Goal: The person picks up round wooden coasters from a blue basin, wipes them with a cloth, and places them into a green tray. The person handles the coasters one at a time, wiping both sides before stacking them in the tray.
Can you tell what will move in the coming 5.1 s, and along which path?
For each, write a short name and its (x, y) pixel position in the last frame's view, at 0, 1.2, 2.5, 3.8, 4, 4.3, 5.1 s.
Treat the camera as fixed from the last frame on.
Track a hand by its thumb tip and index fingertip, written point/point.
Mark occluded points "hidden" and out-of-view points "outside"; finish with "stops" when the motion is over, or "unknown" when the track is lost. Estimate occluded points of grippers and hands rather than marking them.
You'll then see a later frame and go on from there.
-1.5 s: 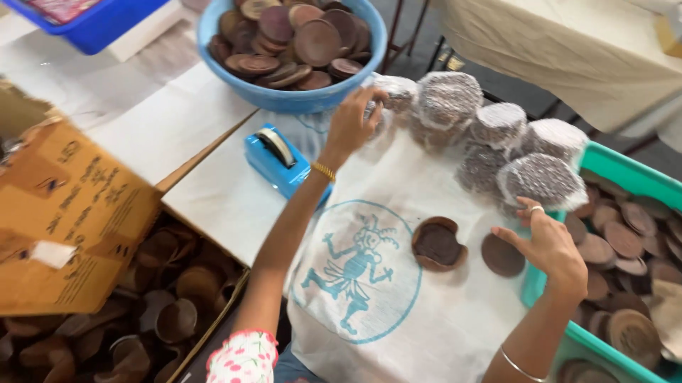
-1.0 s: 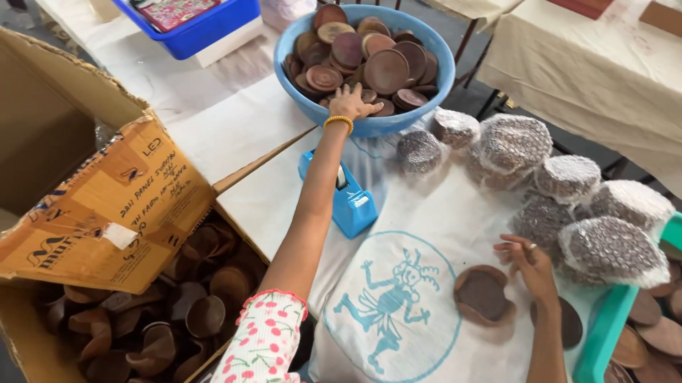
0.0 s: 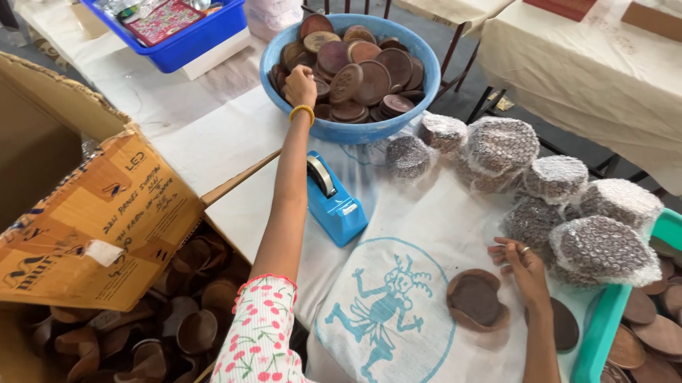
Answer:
large flower-carved wooden coaster: (346, 83) (346, 83) hidden (335, 81) (333, 77) (337, 82) (315, 76)
left hand: (307, 70)/(305, 66) (311, 58)/(298, 57) (359, 104)/(327, 67) (329, 76)/(317, 70) (331, 55)/(316, 56) (334, 56)/(334, 63) (484, 216)/(486, 219)
right hand: (509, 243)/(496, 240) (508, 249)/(497, 245) (504, 248)/(495, 245) (503, 246)/(493, 245) (502, 246)/(494, 243) (498, 244)/(490, 241) (454, 270)/(502, 221)

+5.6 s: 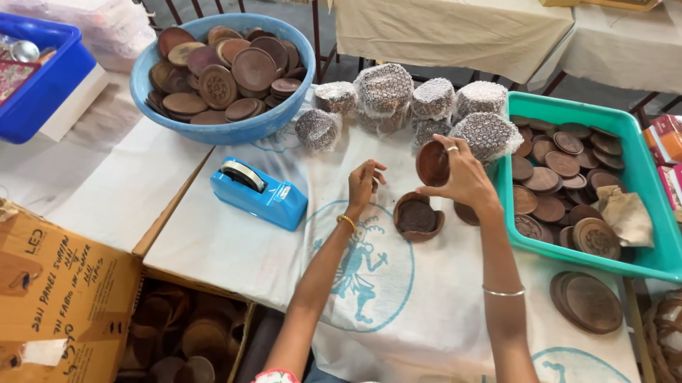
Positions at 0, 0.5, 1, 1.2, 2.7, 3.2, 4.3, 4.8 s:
reddish wooden coaster: (434, 164) (427, 178) (393, 198) (392, 202) (439, 192) stops
wooden coaster holder: (418, 219) (418, 219) (418, 219) (418, 219) (436, 225) (443, 221) stops
left hand: (372, 160)/(386, 171) (365, 157)/(377, 169) (360, 156)/(371, 168) (361, 155)/(371, 167) (281, 91)/(266, 47) (251, 86)/(226, 65) (226, 69)/(196, 64) (248, 83)/(233, 72)
right hand: (419, 193)/(440, 133) (426, 203)/(443, 157) (395, 227)/(407, 179) (393, 226)/(408, 181) (442, 183)/(429, 197) (445, 181)/(434, 193) stops

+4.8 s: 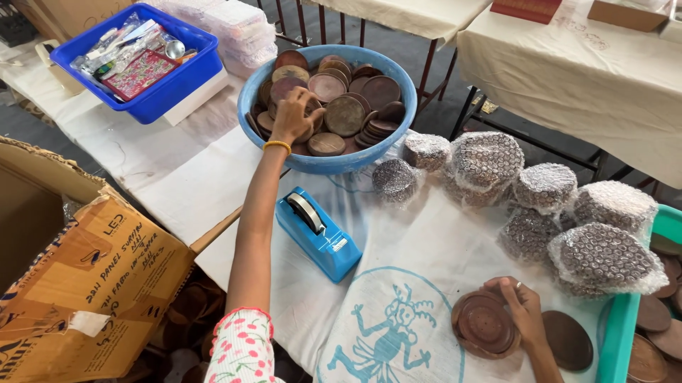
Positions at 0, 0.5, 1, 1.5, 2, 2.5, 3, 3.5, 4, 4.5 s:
light brown carved coaster: (326, 145) (334, 143) (328, 119) (363, 100) (506, 231) (505, 255) (479, 299) (477, 298) (470, 294) (475, 293)
wooden coaster holder: (486, 328) (487, 328) (487, 326) (475, 327) (482, 312) (475, 323) stops
left hand: (325, 112)/(315, 98) (335, 157)/(341, 134) (320, 105)/(322, 100) (349, 80)/(353, 79) (497, 204)/(504, 199) (460, 219)/(476, 222) (454, 217)/(469, 225) stops
right hand: (505, 280)/(488, 286) (505, 280)/(488, 286) (505, 279)/(489, 285) (499, 275)/(484, 280) (514, 247)/(494, 251) (530, 249)/(526, 247) (497, 284)/(503, 282) (487, 296)/(505, 277) (448, 313)/(495, 265) (456, 310)/(505, 263)

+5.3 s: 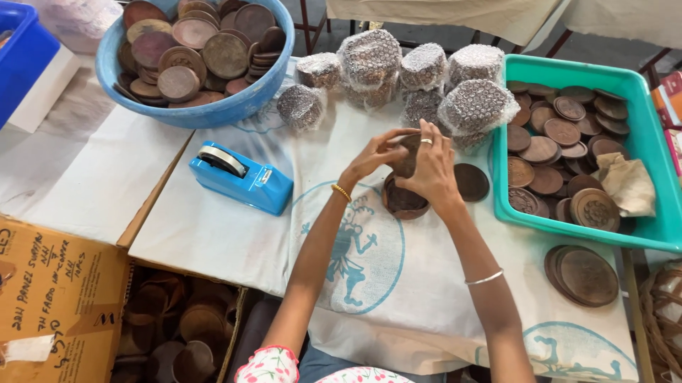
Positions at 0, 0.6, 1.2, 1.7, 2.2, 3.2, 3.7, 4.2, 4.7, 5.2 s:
dark carved wooden coaster: (405, 197) (404, 190) (406, 190) (431, 151) (408, 149) (407, 159) (416, 161) (417, 161) (421, 155) (431, 158)
light brown carved coaster: (409, 155) (368, 141) (367, 146) (382, 141) stops
plain dark wooden coaster: (469, 183) (469, 183) (469, 183) (469, 183) (477, 182) (497, 170) (605, 283) (582, 286) (403, 167) hidden
stack of large wooden coasters: (582, 276) (582, 276) (582, 276) (582, 276) (582, 276) (582, 276) (599, 287) (578, 290) (392, 172) hidden
left hand: (406, 154)/(414, 131) (364, 137)/(356, 124) (358, 140)/(352, 129) (403, 152)/(404, 133) (397, 144)/(398, 129) (398, 148)/(402, 138) (407, 147)/(411, 138) (412, 149)/(415, 140) (415, 143)/(417, 133) (421, 149)/(422, 142)
right hand: (400, 184)/(427, 122) (391, 214)/(414, 192) (402, 198)/(424, 179) (444, 144)/(452, 131) (463, 196)/(480, 176) (532, 159)/(547, 156) (607, 272)/(650, 284) (576, 288)/(618, 302) (442, 179)/(453, 152) (258, 32)/(268, 41)

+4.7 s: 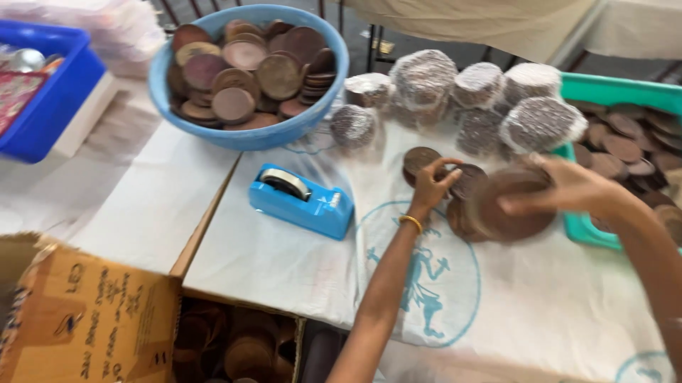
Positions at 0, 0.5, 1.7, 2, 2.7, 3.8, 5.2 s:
dark carved wooden coaster: (466, 182) (474, 185) (460, 153) (474, 165) (482, 177) hidden hidden
wooden coaster holder: (465, 220) (465, 220) (512, 206) (500, 215) (481, 214) stops
beige wiping cloth: outside outside outside outside outside (528, 140) (443, 154)
left hand: (456, 170)/(457, 160) (460, 175)/(461, 168) (456, 166)/(449, 154) (473, 176)/(471, 164) (479, 179)/(478, 170) (504, 158)/(507, 150) (428, 170)/(433, 164)
right hand: (503, 207)/(505, 180) (306, 68)/(311, 75) (508, 235)/(525, 221) (505, 243)/(520, 211) outside (526, 156)/(524, 132) (445, 175)/(444, 149)

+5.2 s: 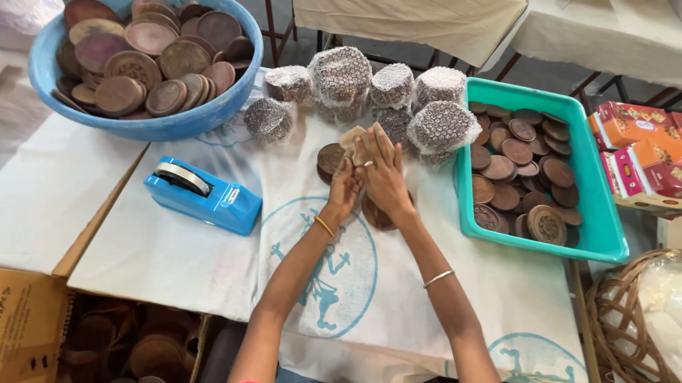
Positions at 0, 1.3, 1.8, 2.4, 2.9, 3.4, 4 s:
dark carved wooden coaster: hidden (359, 168) (438, 194) (473, 256) (460, 343) (434, 248) (425, 166)
beige wiping cloth: (357, 144) (359, 157) (452, 206) (495, 266) (482, 344) (456, 251) (451, 170)
left hand: (348, 160)/(353, 153) (349, 158)/(359, 154) (370, 355)/(377, 356) unknown
right hand: (361, 165)/(360, 138) (358, 165)/(366, 131) (459, 184)/(458, 174) (500, 248)/(496, 235) (489, 331)/(485, 319) (452, 237)/(450, 225) (450, 150)/(462, 137)

